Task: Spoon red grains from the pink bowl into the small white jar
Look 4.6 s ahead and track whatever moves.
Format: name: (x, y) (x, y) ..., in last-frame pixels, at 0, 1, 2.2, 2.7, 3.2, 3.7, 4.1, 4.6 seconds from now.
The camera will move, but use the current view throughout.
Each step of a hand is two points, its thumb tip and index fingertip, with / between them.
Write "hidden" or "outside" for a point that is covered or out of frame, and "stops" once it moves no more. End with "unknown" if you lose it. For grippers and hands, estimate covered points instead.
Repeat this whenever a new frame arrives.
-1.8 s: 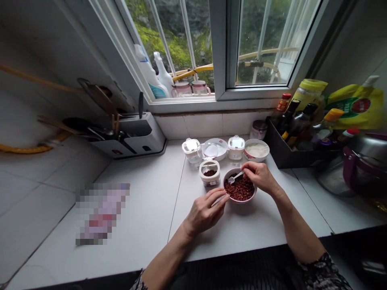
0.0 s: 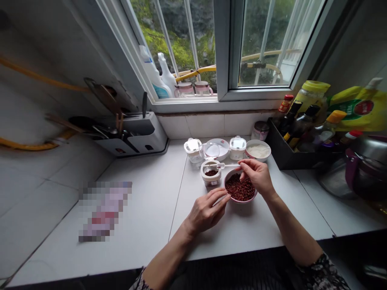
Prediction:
small white plastic spoon: (227, 166) (238, 180) (238, 179) (238, 175) (219, 166) (238, 173) (235, 177) (236, 176)
right hand: (238, 163)/(237, 163) (245, 172)/(242, 176) (246, 169)/(244, 173) (247, 166)/(246, 168) (231, 164)/(225, 164) (248, 165)/(244, 167) (243, 169)/(239, 172) (245, 168)/(242, 170)

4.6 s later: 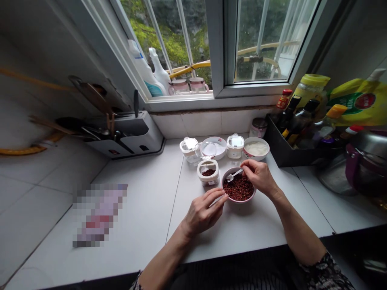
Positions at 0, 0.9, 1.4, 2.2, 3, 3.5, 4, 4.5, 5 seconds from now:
small white plastic spoon: (234, 175) (220, 162) (228, 165) (233, 178) (233, 180) (233, 173) (213, 168) (241, 170) (237, 175)
right hand: (243, 167)/(239, 169) (232, 157)/(230, 158) (241, 163)/(237, 164) (241, 169)/(238, 171) (242, 170)/(239, 174) (242, 163)/(242, 165) (225, 169)/(218, 169) (251, 160)/(247, 162) (244, 167)/(239, 170)

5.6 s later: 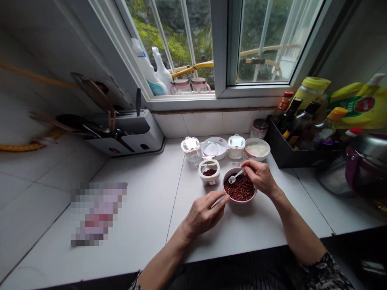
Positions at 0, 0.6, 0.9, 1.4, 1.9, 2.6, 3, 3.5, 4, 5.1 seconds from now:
small white plastic spoon: (236, 176) (236, 175) (233, 173) (215, 166) (241, 171) (235, 177) (234, 177) (236, 175) (228, 165) (233, 179)
right hand: (246, 167)/(241, 169) (246, 165)/(244, 166) (243, 165)/(242, 165) (228, 166)/(221, 165) (251, 162)/(246, 164) (244, 167)/(239, 170) (244, 167)/(240, 169) (246, 165)/(243, 166) (239, 158)/(237, 159) (242, 169)/(237, 172)

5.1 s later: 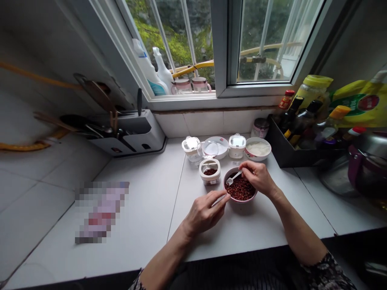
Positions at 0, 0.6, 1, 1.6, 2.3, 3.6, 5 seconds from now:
small white plastic spoon: (233, 178) (236, 177) (236, 177) (236, 175) (218, 170) (238, 179) (216, 169)
right hand: (243, 169)/(238, 172) (246, 167)/(241, 170) (246, 168)/(241, 171) (246, 165)/(243, 167) (231, 173)/(223, 173) (247, 168)/(243, 171) (229, 172)/(222, 172)

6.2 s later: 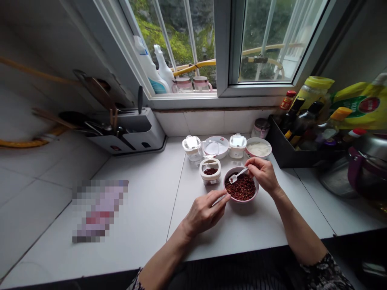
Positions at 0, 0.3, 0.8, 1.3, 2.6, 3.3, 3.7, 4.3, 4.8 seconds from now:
small white plastic spoon: (238, 175) (239, 174) (239, 175) (238, 172) (237, 176) (236, 174) (228, 166) (235, 170) (236, 176)
right hand: (248, 165)/(245, 167) (249, 166)/(246, 167) (249, 167)/(245, 169) (248, 164)/(245, 165) (246, 168)/(241, 170) (247, 166)/(244, 167) (239, 163)/(236, 163) (248, 163)/(242, 165) (245, 169)/(240, 171)

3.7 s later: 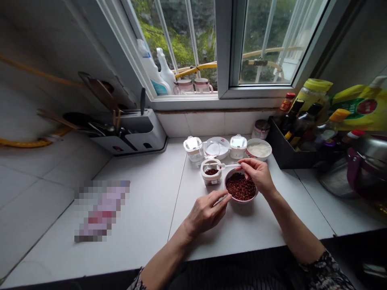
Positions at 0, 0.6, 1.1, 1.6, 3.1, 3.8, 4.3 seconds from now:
small white plastic spoon: (229, 166) (236, 170) (236, 177) (239, 176) (221, 167) (239, 176) (239, 177)
right hand: (240, 163)/(237, 163) (248, 164)/(243, 165) (246, 169)/(241, 172) (248, 168)/(244, 171) (235, 168)/(229, 169) (248, 168)/(242, 171) (248, 168)/(242, 172)

